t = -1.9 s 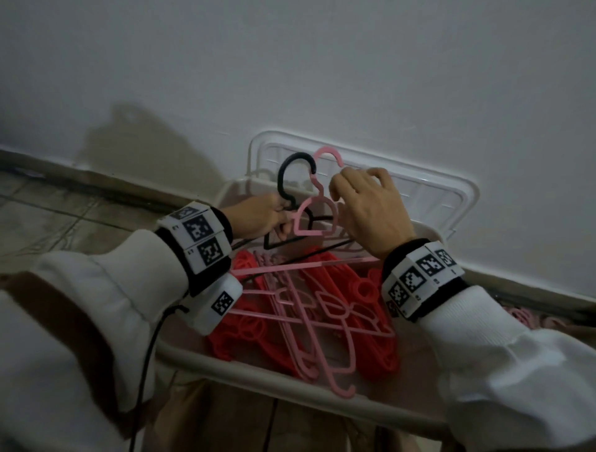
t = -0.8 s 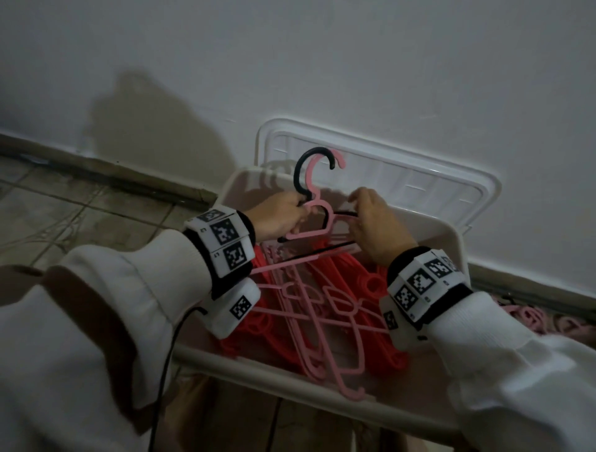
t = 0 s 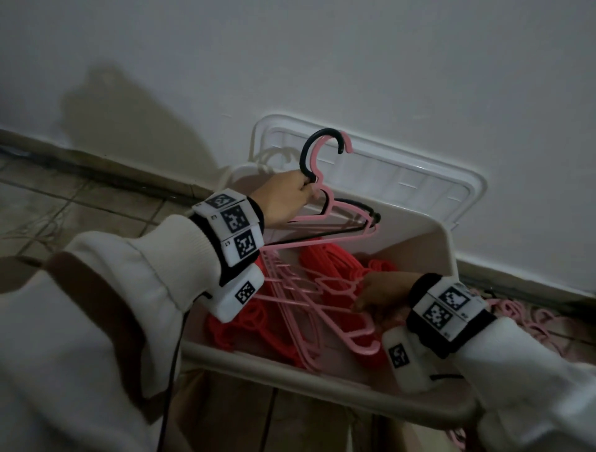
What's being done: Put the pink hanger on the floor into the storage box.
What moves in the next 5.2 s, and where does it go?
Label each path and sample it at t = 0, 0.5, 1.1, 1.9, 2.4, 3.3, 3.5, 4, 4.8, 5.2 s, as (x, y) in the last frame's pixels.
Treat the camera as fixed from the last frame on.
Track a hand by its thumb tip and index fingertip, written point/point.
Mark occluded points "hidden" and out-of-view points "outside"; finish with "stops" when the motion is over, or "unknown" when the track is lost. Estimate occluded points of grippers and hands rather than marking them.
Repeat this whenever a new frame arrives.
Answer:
stack of pink and black hangers: (309, 219) (318, 200) (311, 203) (314, 203) (322, 234) (305, 241) (305, 238) (306, 228) (302, 224) (301, 243)
pink plastic hanger: (328, 300) (371, 298) (387, 293) (397, 248) (342, 235) hidden hidden hidden hidden hidden
pink plastic hanger: (293, 289) (293, 289) (293, 289) (293, 289) (293, 289) (293, 289) (304, 289) (318, 291) (380, 308) (379, 276)
left hand: (317, 181)/(318, 193) (323, 163)/(328, 177) (320, 169)/(321, 183) (321, 172)/(321, 185) (321, 209)/(327, 219) (320, 218)/(315, 227) (318, 213)/(315, 220) (316, 197)/(317, 208) (302, 193)/(307, 204) (305, 216)/(300, 225)
right hand: (356, 310)/(367, 316) (410, 275)/(409, 294) (409, 278)/(409, 287) (456, 228)/(450, 243) (397, 221)/(400, 233) (341, 309)/(334, 266) (333, 317)/(324, 270) (348, 306)/(335, 267) (417, 351)/(394, 282) (403, 320)/(399, 256)

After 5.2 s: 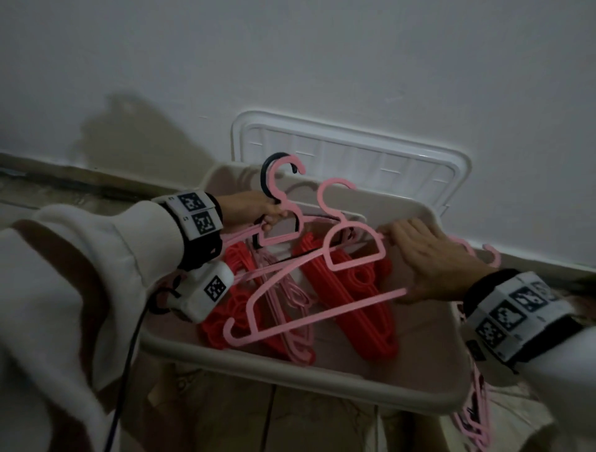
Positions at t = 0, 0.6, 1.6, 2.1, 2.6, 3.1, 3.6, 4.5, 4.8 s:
stack of pink and black hangers: (281, 236) (285, 232) (268, 228) (265, 218) (265, 216) (261, 215) (269, 229) (279, 244) (274, 241)
pink plastic hanger: (354, 261) (288, 231) hidden hidden hidden hidden hidden hidden hidden
pink plastic hanger: (287, 300) (287, 300) (280, 299) (309, 278) (314, 295) (325, 248) (287, 240) hidden hidden
left hand: (285, 209)/(277, 218) (276, 201)/(289, 210) (279, 205)/(268, 210) (277, 193)/(264, 196) (275, 191)/(267, 199) (269, 187)/(262, 197) (275, 224)/(278, 219) (297, 230)/(287, 233) (284, 220)/(276, 230)
right hand: (386, 305)/(383, 242) (320, 273)/(311, 210) (306, 316)/(314, 327) (346, 292)/(357, 301) (381, 286)/(384, 296) (399, 233)/(391, 241) (351, 225)/(349, 238) (297, 228)/(291, 208) (319, 232)/(320, 212)

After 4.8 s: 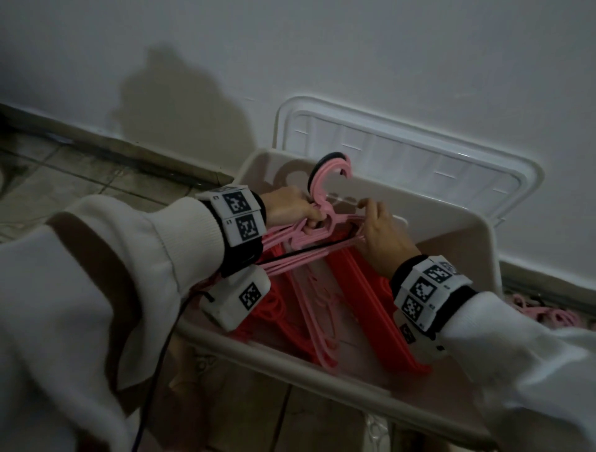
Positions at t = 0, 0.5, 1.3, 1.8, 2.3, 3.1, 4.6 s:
stack of pink and black hangers: (310, 237) (305, 226) (301, 209) (308, 210) (308, 207) (307, 200) (318, 236)
pink plastic hanger: (317, 306) (315, 303) (344, 277) (349, 292) (339, 287) (307, 277) hidden
left hand: (325, 217)/(316, 228) (318, 208)/(312, 213) (311, 189)/(307, 192) (320, 192)/(318, 195) (319, 187)/(317, 191) (317, 180)/(312, 183) (331, 213)/(320, 225)
right hand: (358, 232)/(360, 211) (327, 325)/(339, 321) (365, 305)/(376, 318) (374, 327)/(371, 336) (356, 327)/(354, 323) (371, 283)/(351, 278) (328, 319)/(348, 332)

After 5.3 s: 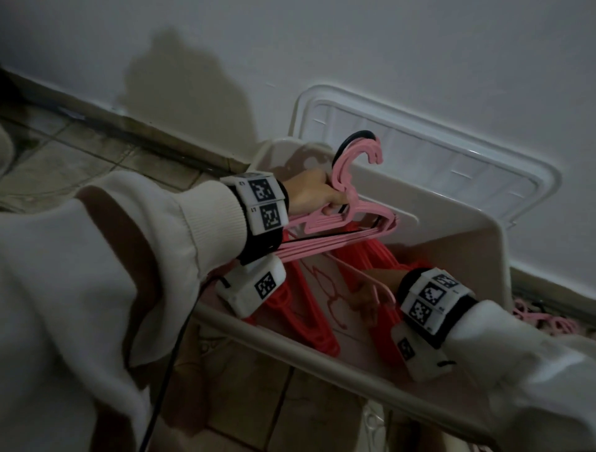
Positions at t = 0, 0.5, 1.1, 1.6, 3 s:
stack of pink and black hangers: (326, 224) (332, 225) (334, 232) (343, 241) (354, 243)
pink plastic hanger: (340, 280) (396, 312) (488, 345) (437, 296) hidden
left hand: (349, 196)/(331, 207) (356, 205)/(346, 212) (349, 218)/(344, 224) (363, 235)/(356, 232) (373, 237)/(380, 210)
right hand: (349, 307)/(351, 312) (416, 304)/(419, 320) (472, 288)/(475, 311) (464, 258)/(462, 275) (368, 256)/(361, 213)

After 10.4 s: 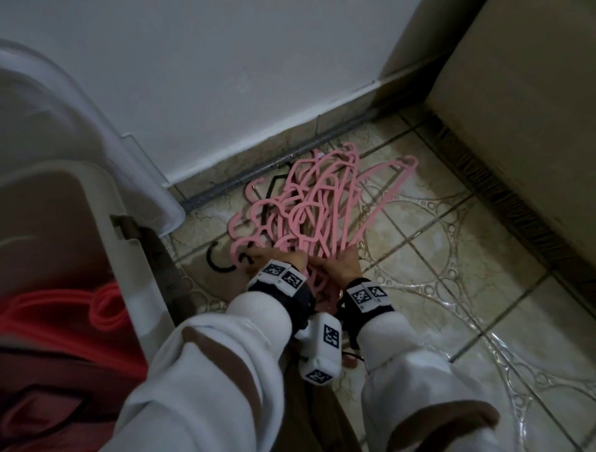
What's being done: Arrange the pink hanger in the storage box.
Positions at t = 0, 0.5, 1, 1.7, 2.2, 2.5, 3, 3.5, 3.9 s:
tangled bunch of pink hangers: (315, 214) (331, 213) (425, 65) hidden outside outside outside outside outside
right hand: (303, 258)/(332, 246) (329, 250)/(358, 253) (410, 169)/(467, 124) unknown

